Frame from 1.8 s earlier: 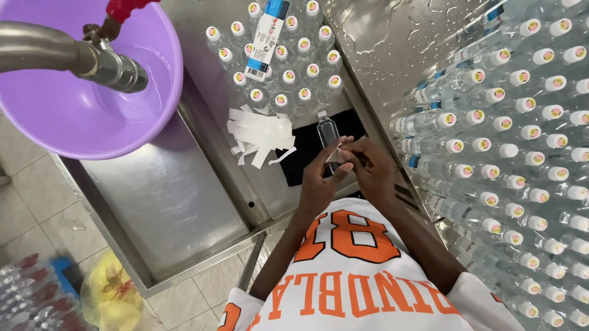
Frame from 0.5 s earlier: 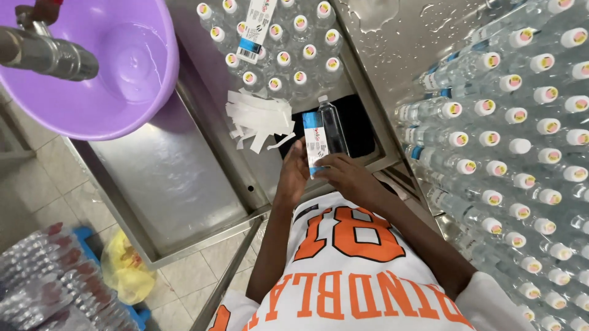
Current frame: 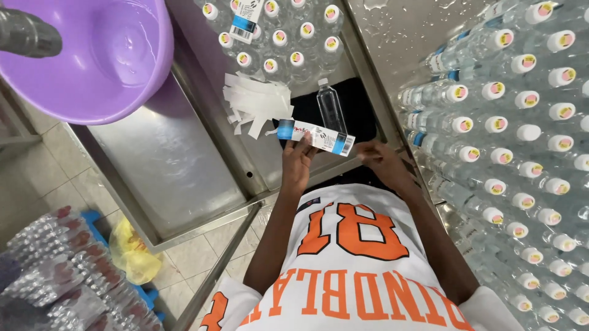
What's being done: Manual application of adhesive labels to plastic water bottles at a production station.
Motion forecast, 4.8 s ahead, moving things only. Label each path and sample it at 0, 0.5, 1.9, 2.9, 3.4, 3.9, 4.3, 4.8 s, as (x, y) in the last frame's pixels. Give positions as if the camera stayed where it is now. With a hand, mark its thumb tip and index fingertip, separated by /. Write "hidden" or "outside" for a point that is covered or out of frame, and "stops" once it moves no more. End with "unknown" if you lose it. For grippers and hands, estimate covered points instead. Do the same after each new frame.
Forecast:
clear plastic water bottle: (331, 112) (331, 112) (331, 112) (331, 112) (331, 112) (325, 123) (307, 131) (313, 123)
blue and white bottle label: (316, 137) (333, 139) (340, 136) (338, 136) (337, 137) (340, 142) (334, 136) (344, 135)
left hand: (307, 134)/(304, 130) (326, 140)/(329, 142) (328, 138)/(328, 144) (330, 137)/(329, 141) (329, 137)/(328, 142) (307, 154)/(306, 148) (291, 108)/(282, 107) (316, 105)/(291, 99)
right hand: (362, 158)/(358, 148) (348, 135)/(348, 143) (352, 136)/(353, 139) (348, 134)/(349, 143) (342, 133)/(349, 139) (330, 144)/(361, 133) (335, 151)/(366, 120) (320, 150)/(344, 116)

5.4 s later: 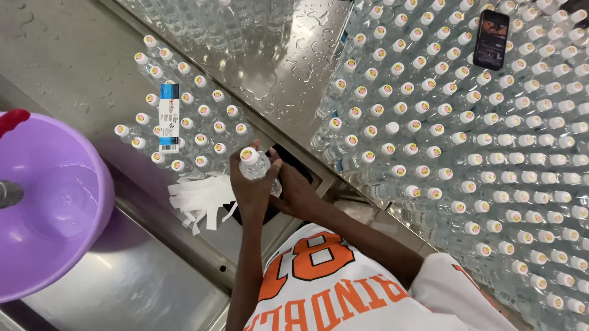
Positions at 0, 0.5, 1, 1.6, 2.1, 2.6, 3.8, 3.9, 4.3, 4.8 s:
clear plastic water bottle: (260, 170) (328, 132) (323, 171) (311, 107) (321, 112) hidden hidden hidden hidden hidden
blue and white bottle label: (274, 188) (295, 136) (303, 177) (298, 110) (312, 118) hidden hidden hidden hidden hidden
clear plastic water bottle: hidden hidden hidden hidden hidden outside (280, 167) (276, 172) (259, 182) (268, 178)
left hand: (282, 161)/(252, 147) (308, 162)/(298, 140) (315, 182)/(304, 165) (287, 167)/(266, 148) (332, 157)/(315, 137) (281, 163)/(283, 155) (191, 167)/(179, 155) (193, 163)/(169, 147) (184, 159)/(167, 144) (184, 153)/(173, 144)
right hand: (261, 193)/(269, 150) (318, 136)/(340, 118) (313, 188)/(322, 158) (313, 115)/(309, 96) (327, 115)/(323, 116) (234, 6)/outside (258, 142)/(268, 139) (253, 146)/(262, 140) (254, 188)/(263, 168) (264, 180)/(271, 163)

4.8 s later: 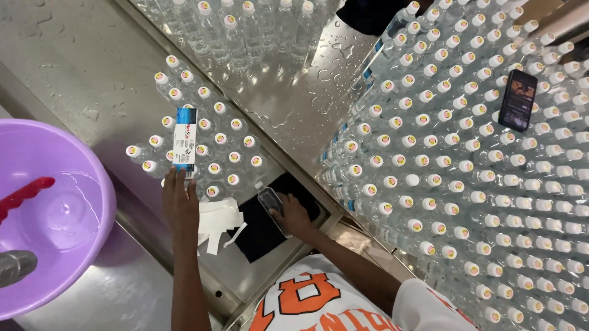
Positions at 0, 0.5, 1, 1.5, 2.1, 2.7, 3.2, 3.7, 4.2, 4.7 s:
clear plastic water bottle: (274, 209) (266, 212) (268, 212) (275, 203) (267, 216) (267, 248) stops
blue and white bottle label: (185, 140) (185, 140) (187, 138) (184, 136) (160, 162) (252, 212) (279, 216) (287, 229) (291, 213) (272, 210)
left hand: (194, 180)/(183, 171) (194, 178)/(185, 166) (184, 174)/(180, 168) (186, 170)/(184, 170) (142, 185)/(141, 182) (230, 204)/(232, 196) (265, 216)/(263, 207) (274, 221)/(267, 213) (275, 218)/(270, 211) (279, 214)/(277, 206)
right hand: (270, 210)/(278, 192) (259, 216)/(265, 198) (264, 212)/(274, 198) (268, 209)/(280, 194) (264, 212)/(269, 194) (245, 221)/(235, 205) (277, 217)/(275, 198) (275, 228)/(273, 214) (286, 213)/(281, 203) (278, 214)/(279, 204)

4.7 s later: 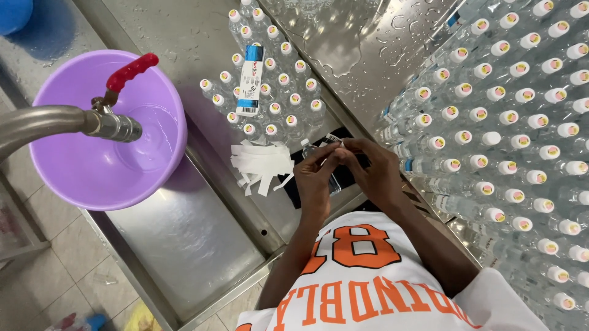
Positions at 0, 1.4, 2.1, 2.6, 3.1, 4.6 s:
blue and white bottle label: (335, 142) (346, 153) (358, 161) (349, 178) (335, 178) (335, 183)
left hand: (339, 151)/(338, 144) (334, 145)/(332, 130) (356, 167)/(342, 136) (318, 151)/(330, 142) (313, 151)/(324, 141) (320, 151)/(334, 141)
right hand: (338, 151)/(340, 142) (366, 147)/(361, 139) (347, 158)/(347, 149) (350, 158)/(337, 149) (427, 279)/(369, 258) (327, 164)/(327, 162)

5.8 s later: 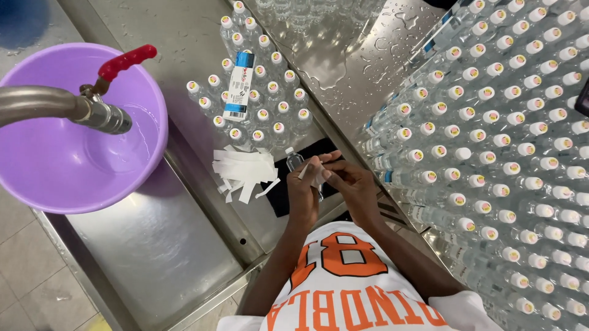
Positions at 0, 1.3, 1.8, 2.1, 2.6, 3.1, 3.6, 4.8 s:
blue and white bottle label: (318, 177) (310, 169) (336, 163) (294, 185) (310, 191) stops
white label backing strip: hidden (279, 170) (232, 178) hidden hidden hidden hidden hidden
left hand: (317, 156)/(333, 154) (263, 161)/(273, 154) (227, 175)/(214, 189) (274, 184)/(292, 183) (303, 193)/(303, 197) (304, 199)/(301, 202) (303, 200)/(298, 204) (307, 195)/(303, 199)
right hand: (324, 171)/(320, 170) (331, 169)/(328, 168) (346, 160)/(345, 156) (317, 204)/(307, 204) (343, 192)/(335, 183) (321, 187)/(325, 190) (322, 187)/(323, 189) (311, 191)/(323, 186)

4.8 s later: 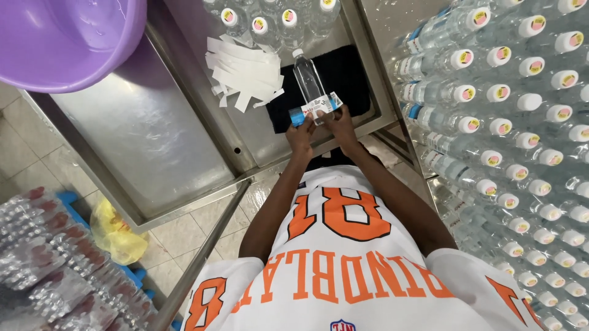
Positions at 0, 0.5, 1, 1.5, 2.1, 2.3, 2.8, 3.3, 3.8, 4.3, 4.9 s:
clear plastic water bottle: (310, 85) (305, 111) (308, 102) (347, 108) (439, 83) (436, 97) outside outside hidden hidden hidden
blue and white bottle label: (316, 109) (328, 121) (329, 115) (296, 115) (377, 69) (385, 89) (464, 19) outside hidden hidden hidden
clear plastic water bottle: hidden hidden hidden hidden hidden hidden hidden outside outside outside (342, 79)
left hand: (311, 113)/(307, 116) (292, 98)/(285, 87) (317, 81)/(295, 80) (375, 112)/(313, 51) (389, 122)/(373, 76) (393, 107)/(383, 56) (386, 83)/(380, 49) (332, 91)/(324, 68) (318, 93)/(307, 73) (293, 110)/(290, 94) (237, 61)/(238, 53)
right hand: (316, 110)/(333, 105) (324, 142)/(340, 106) (323, 120)/(339, 87) (334, 142)/(372, 70) (446, 96)/(497, 63) (435, 124)/(498, 73) outside outside outside outside (324, 52)/(348, 44)

